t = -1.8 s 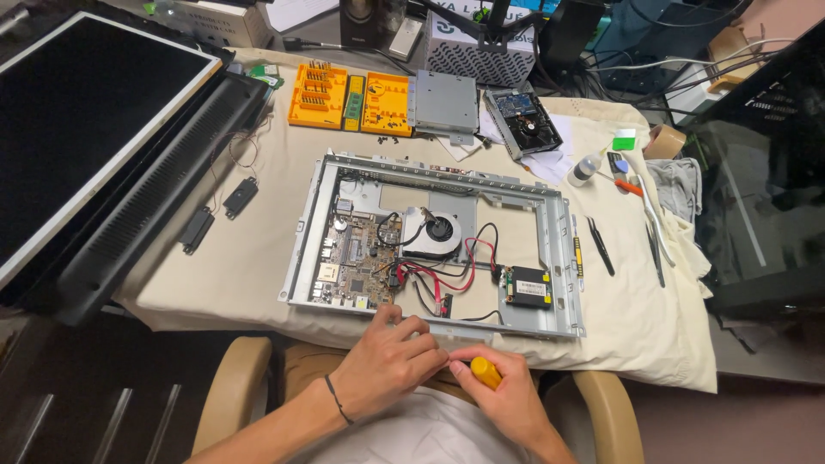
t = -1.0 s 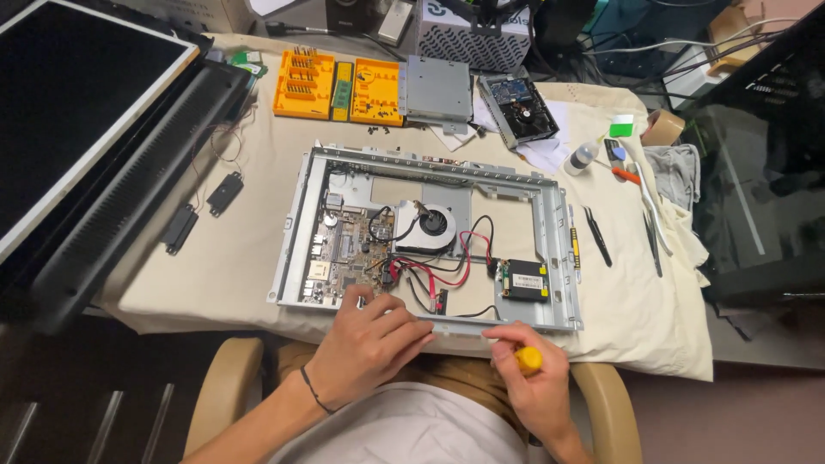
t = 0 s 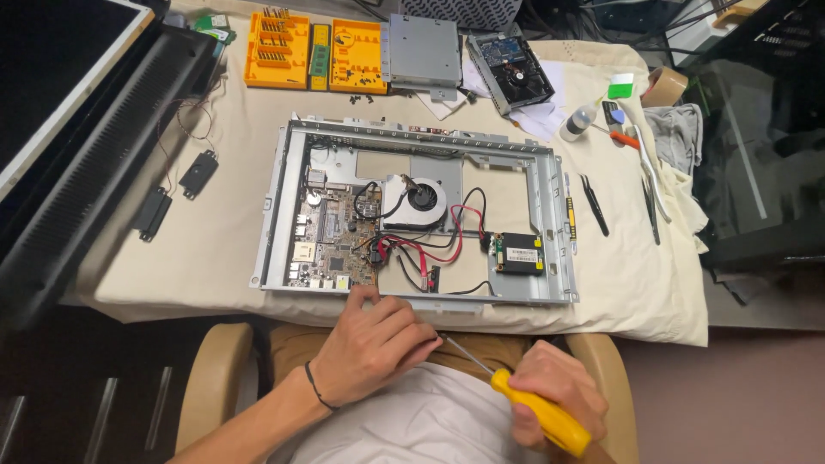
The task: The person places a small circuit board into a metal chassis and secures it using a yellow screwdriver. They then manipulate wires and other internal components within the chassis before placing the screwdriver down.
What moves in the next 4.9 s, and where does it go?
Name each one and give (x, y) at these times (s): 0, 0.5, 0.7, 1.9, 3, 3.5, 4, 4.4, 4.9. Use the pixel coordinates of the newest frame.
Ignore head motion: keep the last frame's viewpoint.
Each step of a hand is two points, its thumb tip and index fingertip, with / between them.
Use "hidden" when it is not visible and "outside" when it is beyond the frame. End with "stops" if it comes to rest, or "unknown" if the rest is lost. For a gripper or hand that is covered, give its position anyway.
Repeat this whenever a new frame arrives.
yellow screwdriver: (526, 401) (515, 405) (516, 402) (509, 389) (524, 334) (619, 170) (600, 144) (590, 139) (571, 136)
left hand: (440, 334)/(425, 335) (435, 333)/(425, 332) (433, 332)/(423, 333) (419, 321)/(420, 334) (432, 338)/(430, 325) (376, 307)/(371, 307) (367, 295)/(353, 297) (355, 287)/(346, 287) (354, 281)/(351, 274)
right hand: (521, 405)/(511, 379) (508, 412)/(500, 385) (513, 408)/(502, 384) (503, 405)/(493, 375) (481, 326)/(474, 320) (605, 165)/(595, 161) (595, 148)/(585, 141) (594, 149)/(587, 143) (568, 144)/(564, 138)

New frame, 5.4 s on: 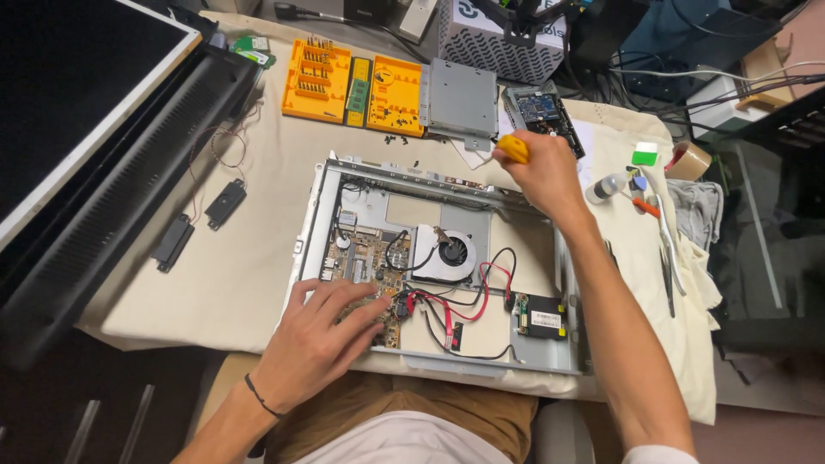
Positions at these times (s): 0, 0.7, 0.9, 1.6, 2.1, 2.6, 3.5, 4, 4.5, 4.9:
yellow screwdriver: (513, 150) (516, 125) (493, 165) (488, 172) stops
left hand: (377, 322)/(384, 303) (376, 318)/(382, 297) (381, 324)/(382, 281) (319, 296)/(287, 247) (269, 300)/(287, 241) (280, 273)/(272, 220) (299, 259)/(291, 223) (302, 260)/(297, 222) (307, 270)/(301, 229) (304, 271)/(298, 231)
right hand: (494, 151)/(507, 160) (513, 120)/(522, 121) (499, 177)/(500, 162) (490, 246)/(485, 245) (488, 274)/(486, 259) (477, 258)/(479, 249) (482, 258)/(483, 253) (482, 256)/(484, 255) (497, 273)/(496, 260) (516, 306)/(508, 285)

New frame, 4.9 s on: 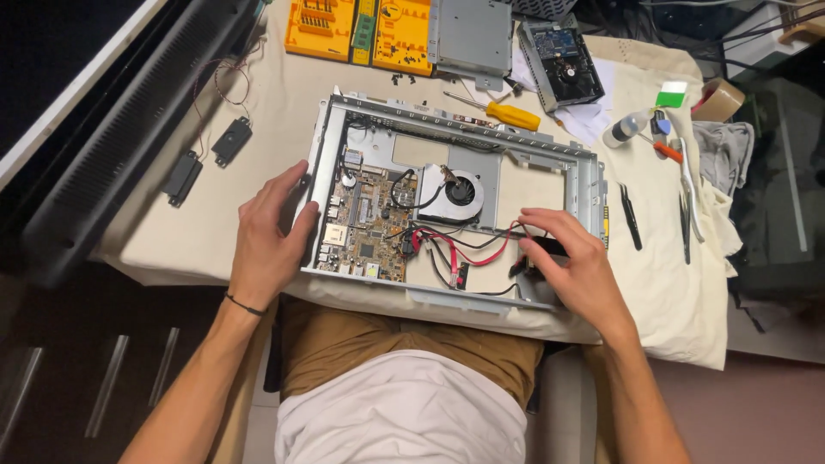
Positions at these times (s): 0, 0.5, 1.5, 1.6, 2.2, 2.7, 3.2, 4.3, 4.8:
metal computer chassis: (454, 209) (450, 214) (443, 216) (446, 216) (446, 213) (454, 214) (450, 210) (441, 225) (441, 225)
black cable with flat connector: (415, 205) (415, 205) (415, 205) (415, 205) (403, 171) (410, 158) (406, 155) (389, 155) (389, 155)
left hand: (313, 206)/(306, 166) (286, 224)/(296, 196) (260, 212)/(281, 199) (264, 202)/(283, 191) (385, 174)/(386, 170) (385, 158)/(388, 164) (379, 161)/(387, 163) (204, 174)/(204, 171) outside
right hand: (524, 243)/(517, 222) (613, 265)/(605, 238) (594, 253)/(591, 236) (603, 249)/(596, 234) (562, 237)/(556, 232) (516, 155)/(517, 128) (497, 140)/(494, 116) (528, 195)/(529, 176) (415, 135)/(410, 115)

